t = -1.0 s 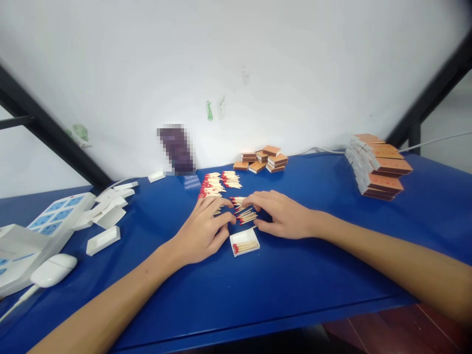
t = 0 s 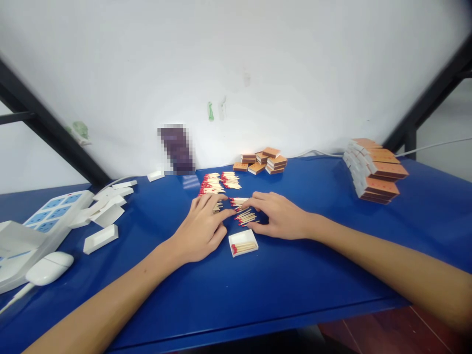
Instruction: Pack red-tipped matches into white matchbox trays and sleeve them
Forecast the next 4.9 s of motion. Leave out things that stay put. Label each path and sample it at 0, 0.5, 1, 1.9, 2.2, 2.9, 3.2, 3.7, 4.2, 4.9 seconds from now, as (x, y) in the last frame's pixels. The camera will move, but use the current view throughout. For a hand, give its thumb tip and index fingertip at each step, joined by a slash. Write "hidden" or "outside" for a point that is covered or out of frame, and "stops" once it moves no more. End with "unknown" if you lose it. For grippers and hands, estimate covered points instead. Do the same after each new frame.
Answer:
left hand: (222, 224)/(236, 213) (226, 224)/(240, 215) (238, 248)/(243, 236) (232, 235)/(248, 228) (229, 233)/(248, 227) (229, 233)/(248, 228) (232, 234)/(247, 228) (226, 226)/(240, 220) (228, 227)/(240, 220) (224, 226)/(241, 224)
right hand: (248, 225)/(242, 210) (248, 224)/(242, 212) (249, 217)/(251, 215) (249, 214)/(249, 214) (249, 214)/(250, 214) (248, 214)/(249, 212) (249, 216)/(251, 216) (252, 218)/(244, 221) stops

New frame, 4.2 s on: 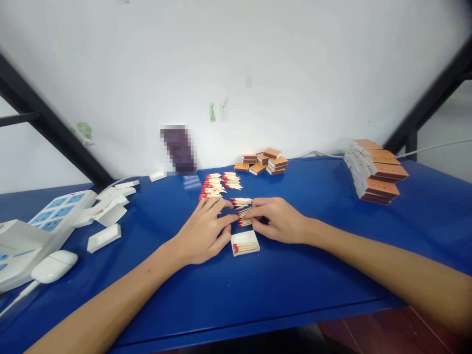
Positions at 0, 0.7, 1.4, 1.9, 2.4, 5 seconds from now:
left hand: (229, 226)/(242, 220) (226, 226)/(243, 224) (227, 226)/(241, 223) (228, 226)/(244, 217) (226, 221)/(239, 215) (259, 281)/(270, 287)
right hand: (252, 220)/(243, 223) (251, 219)/(245, 223) (250, 218)/(241, 217) (251, 218)/(241, 215) (252, 217)/(243, 213) (254, 220)/(255, 221)

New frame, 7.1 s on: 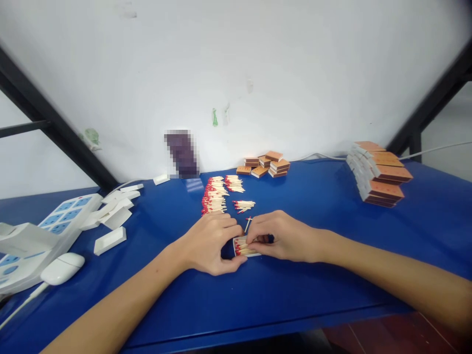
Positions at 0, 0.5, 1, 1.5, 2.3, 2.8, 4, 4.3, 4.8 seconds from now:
white matchbox tray: (246, 247) (249, 245) (249, 246) (249, 246) (245, 233) (249, 239) (251, 235) (251, 239) (251, 241)
left hand: (244, 257)/(238, 244) (246, 260)/(242, 240) (247, 260)/(251, 227) (247, 261)/(246, 236) (244, 243)/(234, 230) (249, 247)/(244, 237) (248, 242)/(249, 228) (249, 248)/(251, 230) (234, 221)/(240, 210)
right hand: (253, 249)/(251, 253) (260, 219)/(254, 217) (256, 222)/(258, 225) (260, 222)/(260, 222) (256, 227)/(256, 229) (251, 233)/(253, 236) (251, 226)/(253, 233) (258, 210)/(250, 206) (248, 210)/(244, 200)

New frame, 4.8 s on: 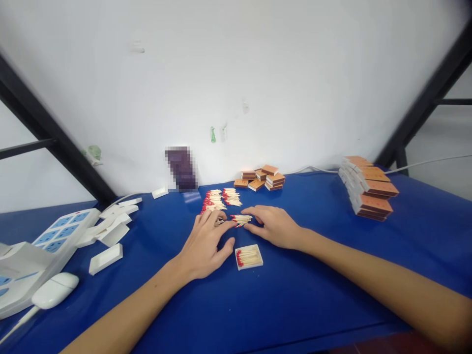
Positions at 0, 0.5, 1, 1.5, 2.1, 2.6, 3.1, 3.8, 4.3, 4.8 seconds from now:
left hand: (232, 236)/(238, 225) (226, 231)/(217, 247) (228, 228)/(234, 229) (232, 233)/(241, 226) (230, 234)/(239, 234) (230, 234)/(238, 231) (231, 230)/(231, 233) (227, 226)/(234, 226) (231, 233)/(243, 229) (238, 238)/(240, 229)
right hand: (246, 225)/(242, 214) (248, 223)/(245, 222) (250, 233)/(249, 234) (249, 237)/(244, 230) (250, 241)/(246, 237) (255, 238)/(251, 238) (256, 236)/(255, 236) (254, 228)/(253, 230) (256, 232)/(254, 233) (259, 235)/(257, 236)

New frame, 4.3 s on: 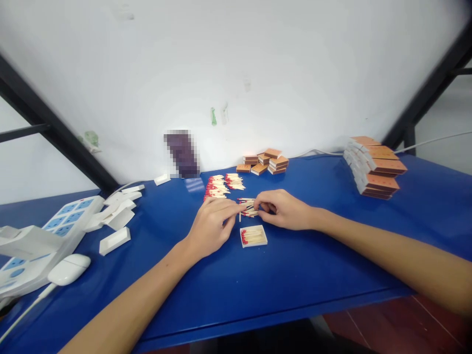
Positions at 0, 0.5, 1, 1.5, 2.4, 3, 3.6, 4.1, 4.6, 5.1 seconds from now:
left hand: (235, 213)/(247, 209) (242, 218)/(244, 211) (238, 216)/(239, 217) (242, 219)/(241, 221) (244, 219)/(240, 220) (238, 220)/(240, 218) (238, 221)/(243, 221) (235, 218)/(245, 214) (236, 218)/(242, 220) (231, 216)/(237, 217)

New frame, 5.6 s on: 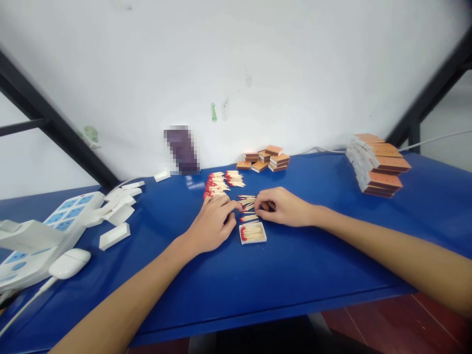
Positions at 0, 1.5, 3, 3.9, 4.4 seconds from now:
left hand: (232, 214)/(241, 213) (234, 214)/(243, 213) (234, 215)/(246, 214) (233, 215)/(249, 205) (232, 215)/(247, 211)
right hand: (260, 212)/(258, 214) (259, 208)/(254, 210) (258, 210)/(257, 215) (259, 205)/(251, 207) (258, 208)/(251, 211)

